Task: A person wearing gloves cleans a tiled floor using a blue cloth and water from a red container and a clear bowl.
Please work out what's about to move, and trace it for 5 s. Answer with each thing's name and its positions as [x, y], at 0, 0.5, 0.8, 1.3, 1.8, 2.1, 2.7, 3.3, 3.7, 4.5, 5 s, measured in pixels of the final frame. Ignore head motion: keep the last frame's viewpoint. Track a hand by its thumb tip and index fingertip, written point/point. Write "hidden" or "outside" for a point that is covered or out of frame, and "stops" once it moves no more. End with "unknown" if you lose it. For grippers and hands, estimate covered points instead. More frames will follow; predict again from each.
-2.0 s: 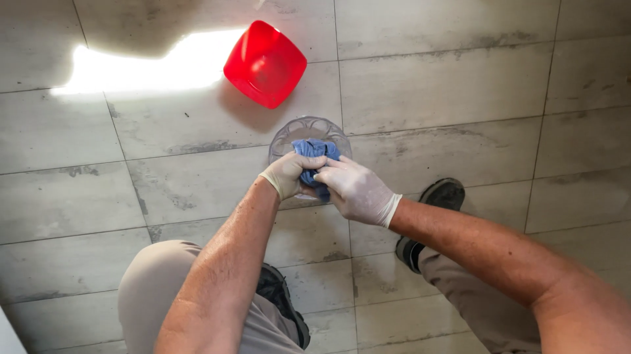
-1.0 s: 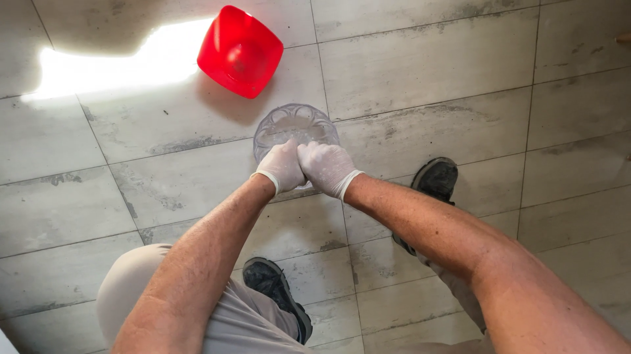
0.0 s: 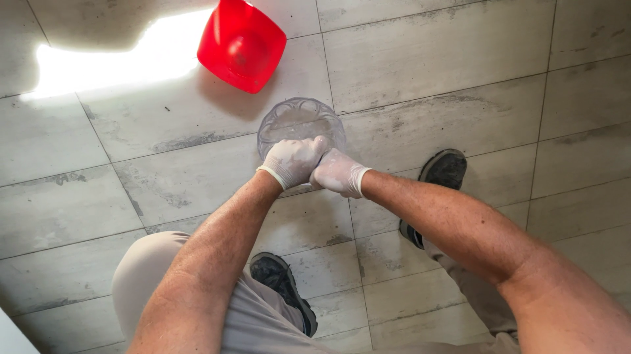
blue cloth: hidden [316, 161] [314, 162] [316, 165] [319, 151] [319, 148] [310, 111] [301, 48] [354, 38] [387, 84] [386, 81]
left hand: [315, 158]/[315, 151] [311, 158]/[310, 150] [310, 158]/[309, 150] [306, 160]/[309, 150] [317, 172]/[310, 148] [322, 142]/[318, 140] [289, 92]/[291, 94] [225, 34]/[226, 21] [261, 46]/[237, 43] [373, 113]/[362, 97] [390, 74]/[385, 82]
right hand: [318, 189]/[314, 181] [311, 188]/[310, 178] [312, 187]/[309, 181] [314, 181]/[312, 177] [320, 165]/[318, 135] [324, 157]/[328, 143] [336, 143]/[353, 133] [393, 58]/[408, 86] [465, 29]/[480, 39] [431, 84]/[387, 62] [389, 54]/[382, 66]

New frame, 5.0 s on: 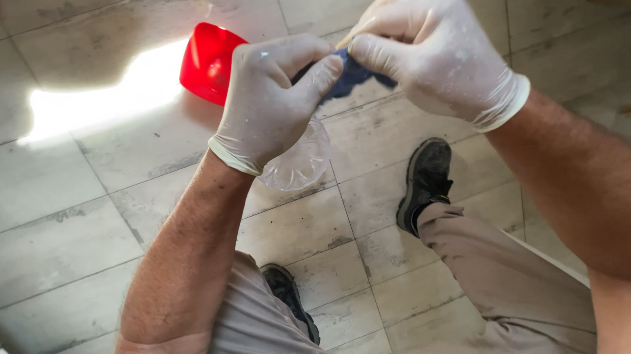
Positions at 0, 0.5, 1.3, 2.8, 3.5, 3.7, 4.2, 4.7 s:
blue cloth: [350, 74] [490, 57] [503, 61] [442, 109] [439, 106] [439, 117] [403, 144] [386, 136]
left hand: [347, 63]/[346, 72] [363, 107]/[368, 101] [457, 23]/[471, 35] [379, 173]/[369, 164] [313, 206]/[308, 199] [301, 222]/[294, 213] [282, 239]/[273, 231] [282, 251]/[274, 243]

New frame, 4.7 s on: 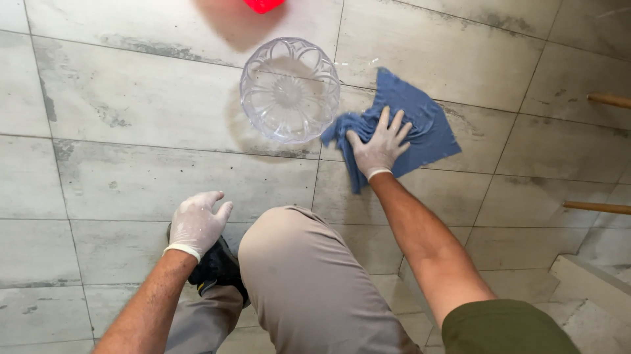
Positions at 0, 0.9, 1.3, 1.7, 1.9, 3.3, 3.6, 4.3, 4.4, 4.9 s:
blue cloth: [396, 128] [383, 54] [378, 48] [381, 40] [379, 51] [278, 116] [279, 140] [312, 108] [315, 111] [323, 135]
left hand: [229, 204]/[223, 193] [232, 208]/[223, 199] [231, 211]/[221, 203] [232, 207]/[222, 199] [240, 193]/[230, 185] [308, 87]/[310, 88] [309, 117]/[317, 107] [291, 96]/[301, 99] [295, 92]/[307, 87] [314, 90]/[314, 78]
right hand: [347, 135]/[389, 108] [336, 60]/outside [341, 51]/outside [343, 52]/[350, 30] [372, 52]/[363, 46] [306, 135]/[283, 125] [315, 111]/[295, 76] [318, 104]/[320, 99] [320, 110]/[320, 105] [314, 124]/[321, 117]

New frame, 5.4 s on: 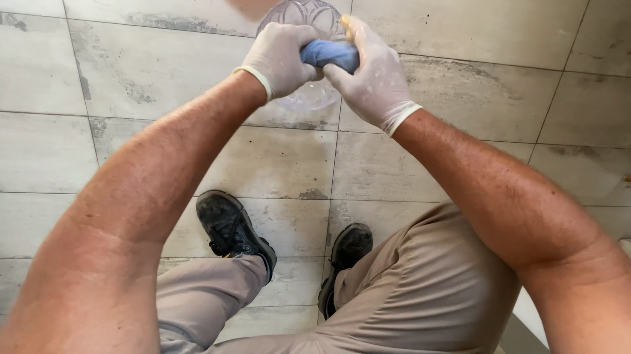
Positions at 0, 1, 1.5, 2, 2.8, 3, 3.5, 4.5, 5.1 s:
blue cloth: [329, 55] [322, 69] [313, 71] [309, 69] [315, 75] [311, 66] [290, 24] outside [490, 31]
left hand: [315, 72]/[324, 53] [304, 71]/[306, 75] [299, 61]/[297, 59] [287, 55]/[290, 57] [313, 98]/[307, 62] [315, 72]/[311, 62] outside outside [467, 66]/[502, 10]
right hand: [331, 67]/[344, 20] [341, 72]/[337, 64] [324, 98]/[321, 100] [319, 102]/[337, 82] [321, 87]/[326, 77] [330, 63]/[325, 52] [340, 48]/[351, 50] [388, 8]/outside outside/[541, 36]

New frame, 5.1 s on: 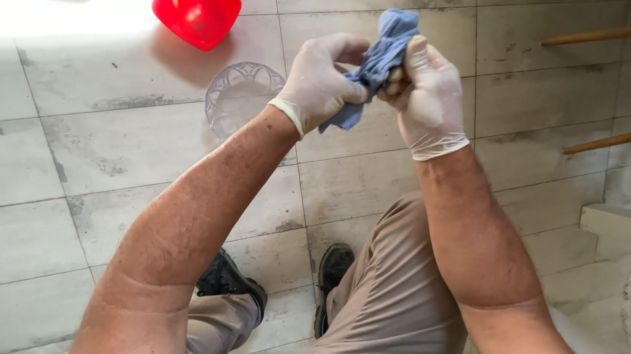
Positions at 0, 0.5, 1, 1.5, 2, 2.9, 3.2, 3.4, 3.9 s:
blue cloth: [377, 67] [423, 48] [411, 34] [391, 30] [361, 88] outside outside [326, 3] [322, 6]
left hand: [361, 97]/[376, 53] [371, 124]/[371, 99] [387, 38]/[385, 38] [333, 2]/outside [282, 11]/[277, 12] unknown
right hand: [417, 36]/[405, 67] [510, 7]/[479, 8] [464, 13]/[441, 34] [486, 9]/[483, 40] [484, 84]/[484, 102] unknown

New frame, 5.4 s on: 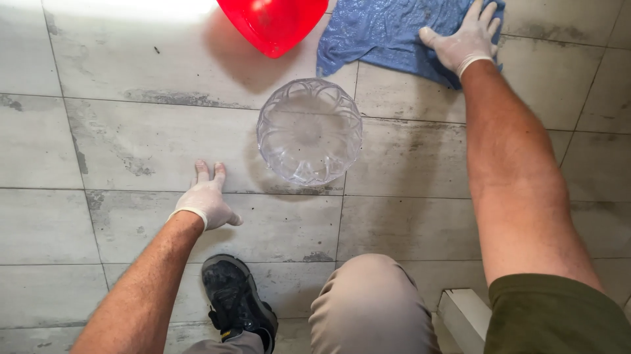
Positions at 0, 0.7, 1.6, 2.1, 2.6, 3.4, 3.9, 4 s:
blue cloth: [404, 34] [394, 28] [387, 153] [320, 153] [293, 187] [317, 169] [328, 160] [329, 158]
left hand: [240, 223]/[217, 164] [240, 221]/[216, 163] [343, 61]/[361, 87] [332, 127]/[342, 135] [322, 192]/[322, 183] [313, 147]/[321, 127] [320, 154]/[321, 135] [325, 152]/[325, 132]
right hand: [422, 29]/outside [362, 37]/[388, 6] [448, 141]/[434, 135] [347, 187]/[321, 153] [325, 157]/[303, 135] [333, 163]/[333, 154] [317, 192]/[326, 185] [320, 192]/[331, 180]

